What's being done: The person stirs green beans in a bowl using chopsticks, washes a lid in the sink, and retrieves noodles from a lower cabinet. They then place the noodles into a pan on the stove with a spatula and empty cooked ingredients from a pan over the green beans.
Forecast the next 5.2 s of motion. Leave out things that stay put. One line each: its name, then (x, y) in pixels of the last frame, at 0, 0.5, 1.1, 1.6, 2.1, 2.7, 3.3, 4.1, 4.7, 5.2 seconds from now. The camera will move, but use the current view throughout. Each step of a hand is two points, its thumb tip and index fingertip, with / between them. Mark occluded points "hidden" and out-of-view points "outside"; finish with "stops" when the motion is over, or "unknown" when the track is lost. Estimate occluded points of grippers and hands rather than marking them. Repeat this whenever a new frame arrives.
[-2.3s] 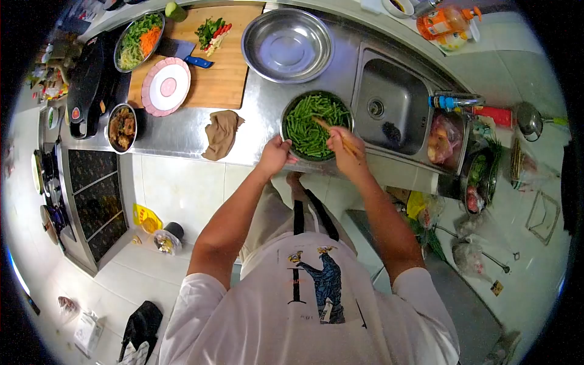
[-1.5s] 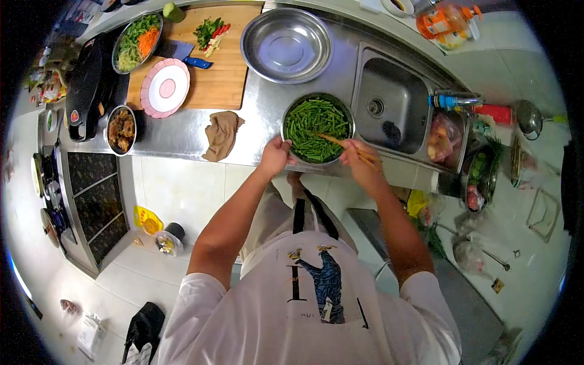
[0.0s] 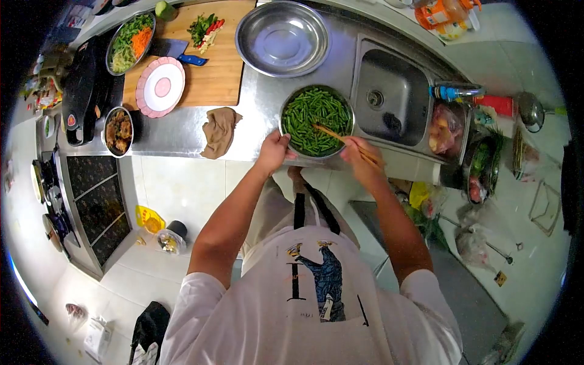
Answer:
pair of wooden chopsticks: (347, 143) (354, 140) (363, 147) (359, 135) (353, 124) (354, 118) (322, 135) (342, 134) (350, 138) (351, 136)
right hand: (347, 140)/(341, 138) (354, 135)/(349, 132) (361, 140)/(358, 138) (354, 125)/(348, 126) (348, 117)/(341, 118) (341, 112)/(341, 115) (318, 134)/(320, 135) (340, 128)/(335, 128) (346, 134)/(341, 132) (346, 132)/(343, 132)

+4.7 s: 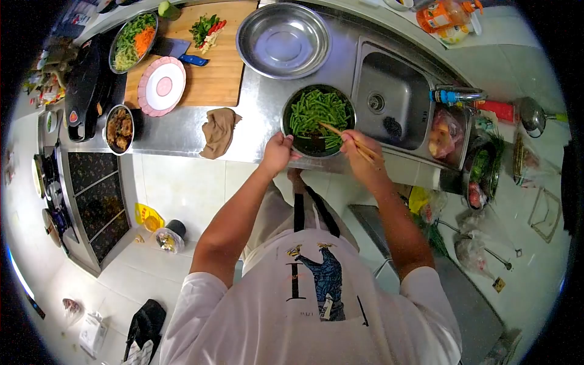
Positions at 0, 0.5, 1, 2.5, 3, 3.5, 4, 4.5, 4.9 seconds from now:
steel bowl of green beans: (318, 121) (319, 122) (319, 122) (318, 120) (319, 120) (318, 121) (310, 116) (266, 111) (198, 153)
pair of wooden chopsticks: (349, 141) (349, 139) (354, 135) (361, 154) (354, 151) (342, 135) (334, 147) (313, 158) (238, 209)
left hand: (291, 134)/(295, 136) (291, 134)/(296, 135) (291, 134)/(296, 134) (292, 134)/(295, 137) (291, 134)/(294, 136) (291, 137)/(295, 136) (282, 142)/(286, 141) (231, 148)/(239, 149) (195, 199)/(204, 194)
right hand: (345, 137)/(340, 134) (345, 135)/(341, 134) (349, 131)/(347, 128) (361, 145)/(354, 145) (349, 142)/(344, 144) (338, 134)/(335, 131) (327, 143)/(320, 132) (305, 159)/(300, 151) (231, 221)/(231, 209)

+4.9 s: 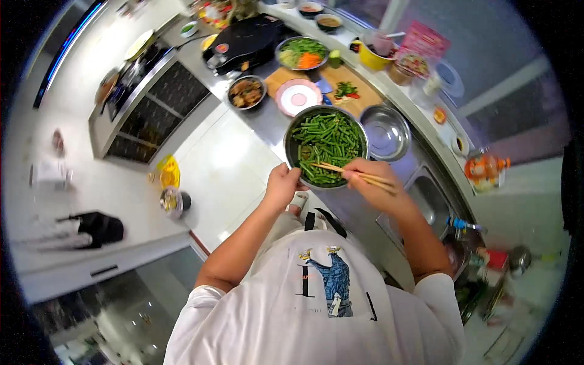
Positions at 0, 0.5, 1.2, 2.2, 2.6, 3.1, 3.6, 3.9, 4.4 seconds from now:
steel bowl of green beans: (326, 147) (248, 175) (140, 216) (122, 148) (119, 127) (120, 126) (120, 125) (124, 125) (125, 123)
pair of wooden chopsticks: (355, 175) (268, 185) (130, 224) (113, 136) (114, 115) (119, 109) (113, 103) (114, 110) (117, 106)
left hand: (298, 168)/(303, 171) (240, 205)/(246, 200) (149, 240)/(153, 236) (128, 168)/(132, 165) (119, 148)/(124, 144) (117, 147)/(121, 142) (117, 147)/(121, 143) (120, 147)/(125, 143) (122, 145)/(127, 141)
right hand: (349, 177)/(347, 175) (261, 184)/(267, 188) (123, 227)/(132, 224) (109, 136)/(117, 135) (109, 118)/(116, 119) (114, 109)/(119, 112) (110, 101)/(113, 105) (111, 111)/(116, 114) (113, 107)/(118, 109)

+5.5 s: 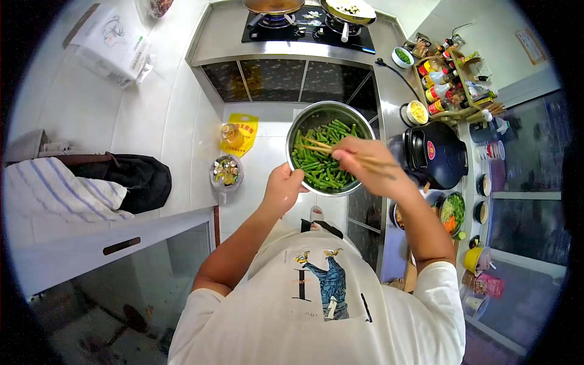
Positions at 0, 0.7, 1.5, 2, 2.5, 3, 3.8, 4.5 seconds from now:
steel bowl of green beans: (330, 149) (326, 144) (324, 141) (326, 138) (328, 138) (326, 135) (326, 139) (328, 139)
pair of wooden chopsticks: (347, 155) (383, 160) (362, 158) (371, 158) (362, 160) (357, 168) (362, 164) (351, 161)
left hand: (301, 172)/(310, 170) (297, 168)/(304, 167) (296, 164)/(304, 164) (296, 161)/(304, 160) (301, 163)/(309, 161) (298, 159)/(306, 155) (298, 163)/(307, 158) (300, 162)/(307, 161)
right hand: (340, 154)/(339, 154) (381, 154)/(377, 161) (355, 155)/(352, 156) (362, 150)/(358, 152) (355, 154)/(353, 153) (351, 165)/(349, 164) (356, 161)/(354, 161) (345, 155)/(342, 158)

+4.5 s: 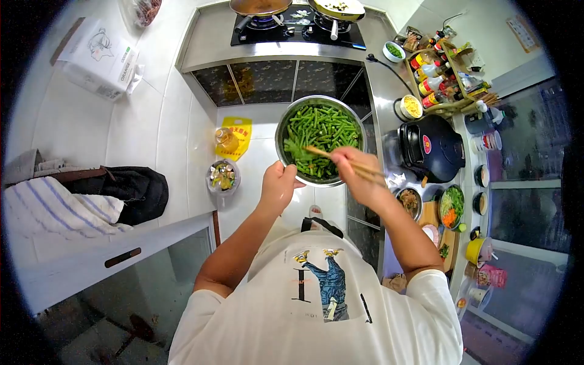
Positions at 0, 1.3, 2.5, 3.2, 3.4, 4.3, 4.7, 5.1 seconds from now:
steel bowl of green beans: (321, 141) (322, 143) (324, 150) (329, 157) (325, 153) (332, 150) (325, 145) (324, 142)
pair of wooden chopsticks: (345, 162) (377, 170) (373, 149) (367, 134) (352, 145) (386, 139) (394, 152) (389, 147)
left hand: (294, 166)/(302, 164) (294, 168)/(303, 166) (296, 174)/(304, 171) (298, 178)/(306, 179) (298, 175)/(305, 175) (302, 170)/(309, 168) (300, 166)/(305, 165) (298, 163)/(304, 164)
right hand: (339, 157)/(336, 160) (364, 168)/(362, 168) (362, 140)/(357, 146) (358, 128)/(357, 138) (344, 137)/(346, 143) (383, 132)/(378, 142) (390, 141)/(385, 153) (385, 137)/(381, 150)

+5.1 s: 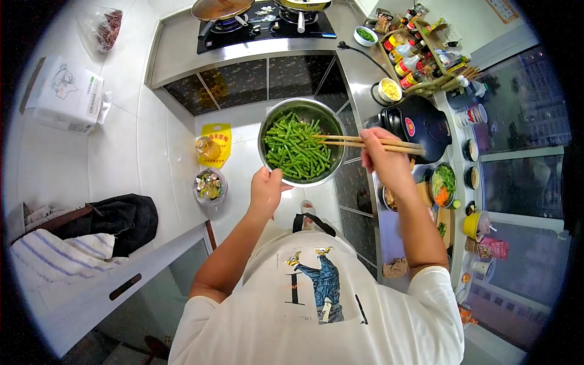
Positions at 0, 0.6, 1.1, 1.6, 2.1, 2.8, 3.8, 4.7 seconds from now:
steel bowl of green beans: (302, 142) (308, 143) (309, 143) (312, 142) (307, 145) (309, 142) (306, 144) (317, 168)
pair of wooden chopsticks: (370, 142) (365, 142) (347, 161) (358, 159) (361, 172) (355, 167) (366, 160) (367, 152)
left hand: (278, 169)/(285, 168) (280, 168)/(287, 169) (282, 170)/(290, 167) (284, 170)/(292, 165) (281, 171)/(287, 167) (283, 167)/(290, 164) (278, 172)/(286, 168) (286, 190)/(295, 186)
right hand: (364, 132)/(361, 146) (357, 137)/(354, 142) (341, 158)/(339, 161) (353, 154)/(349, 161) (356, 165)/(355, 171) (350, 161)/(346, 166) (365, 156)/(359, 162) (360, 148)/(357, 153)

